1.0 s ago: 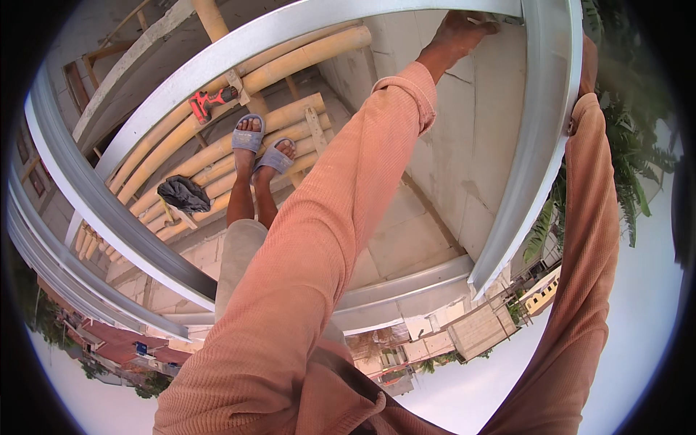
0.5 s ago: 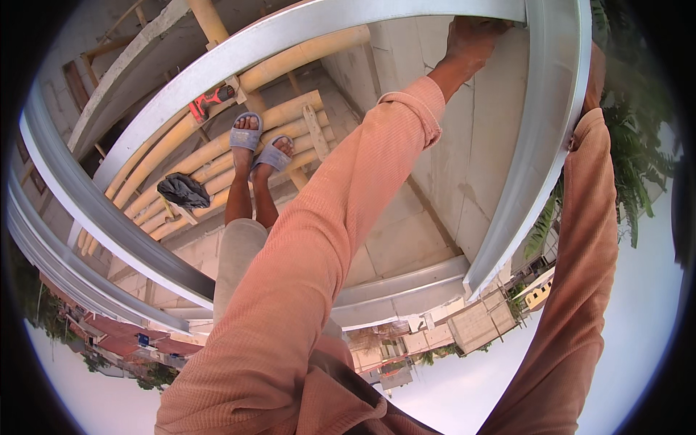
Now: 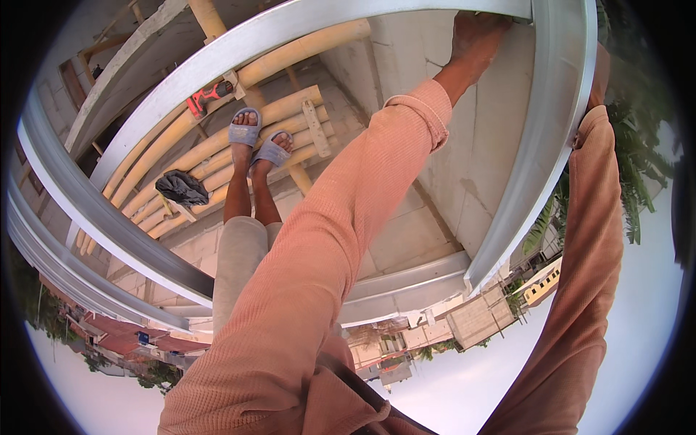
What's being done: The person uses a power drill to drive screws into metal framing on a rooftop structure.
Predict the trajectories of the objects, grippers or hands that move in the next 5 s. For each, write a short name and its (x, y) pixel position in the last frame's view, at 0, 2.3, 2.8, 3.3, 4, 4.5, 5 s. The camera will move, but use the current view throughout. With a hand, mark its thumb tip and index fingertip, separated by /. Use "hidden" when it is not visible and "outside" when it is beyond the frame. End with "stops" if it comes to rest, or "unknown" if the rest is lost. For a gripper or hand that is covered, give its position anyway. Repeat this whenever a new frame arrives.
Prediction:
left hand: (510, 18)/(499, 0) (324, 30)/outside (322, 32)/outside (313, 25)/outside (310, 6)/outside unknown

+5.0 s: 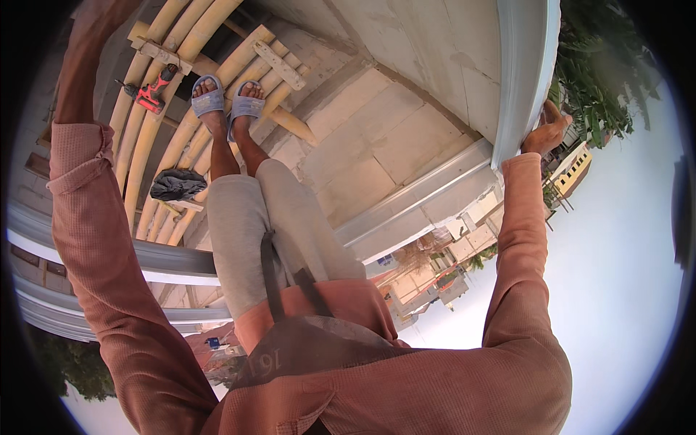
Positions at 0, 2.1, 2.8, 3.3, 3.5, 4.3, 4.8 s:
red and black cordless drill: (152, 94) (152, 94) (152, 94) (101, 103) (127, 105) (277, 227) (283, 245)
right hand: (567, 117)/(544, 99) (541, 110)/(536, 97) (214, 110)/(211, 102) outside (153, 22)/outside (311, 261)/(301, 212) (315, 309)/(341, 260)

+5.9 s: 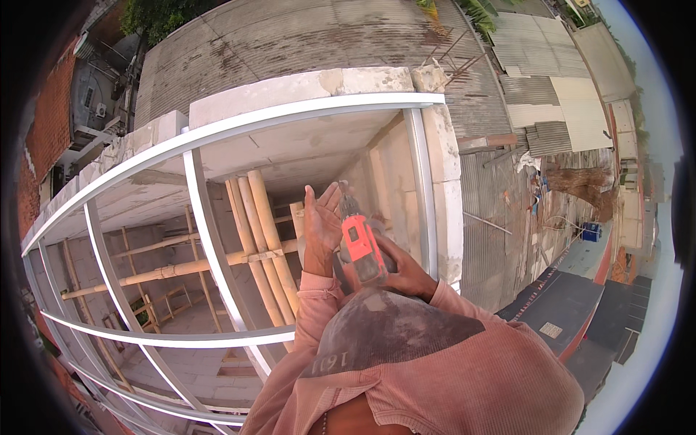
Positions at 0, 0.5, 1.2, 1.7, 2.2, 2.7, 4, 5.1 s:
red and black cordless drill: (359, 241) (406, 219) (465, 187) (455, 112) (451, 114) (455, 116) (454, 110) (449, 110)
left hand: (307, 188)/(333, 185) (375, 156)/(381, 161) (406, 150)/(413, 163) (352, 104)/(346, 82) (353, 94)/(352, 83) (354, 97)/(356, 79) (405, 102)/(400, 88) (409, 107)/(414, 117)
right hand: (375, 280)/(368, 235) (411, 257)/(408, 214) (456, 200)/(452, 182) (447, 124)/(443, 118) (441, 124)/(440, 118) (441, 123)/(441, 117) (447, 122)/(443, 114) (439, 123)/(442, 118)

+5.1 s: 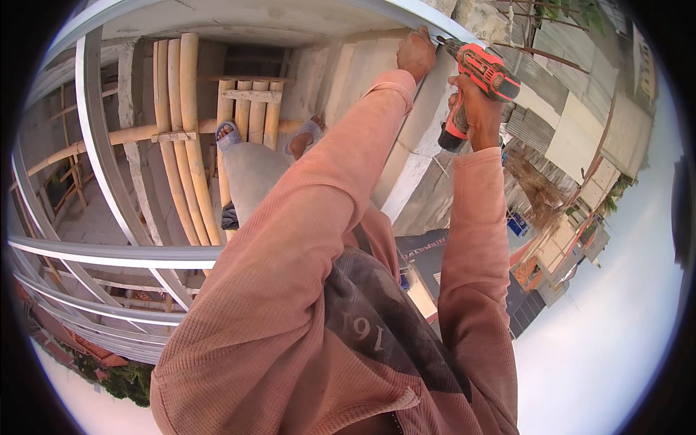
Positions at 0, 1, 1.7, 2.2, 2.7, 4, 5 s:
red and black cordless drill: (481, 74) (485, 79) (484, 78) (486, 81) (486, 96) (462, 117) (479, 85)
left hand: (424, 28)/(422, 41) (428, 27)/(427, 39) (427, 26)/(426, 40) (428, 25)/(425, 38) (427, 23)/(420, 35) (418, 20)/(398, 18) (418, 21)/(399, 33)
right hand: (455, 79)/(462, 75) (458, 81)/(463, 79) (457, 83)/(461, 81) (458, 80)/(460, 81) (463, 96)/(467, 86) (446, 117)/(448, 99) (457, 81)/(463, 74)

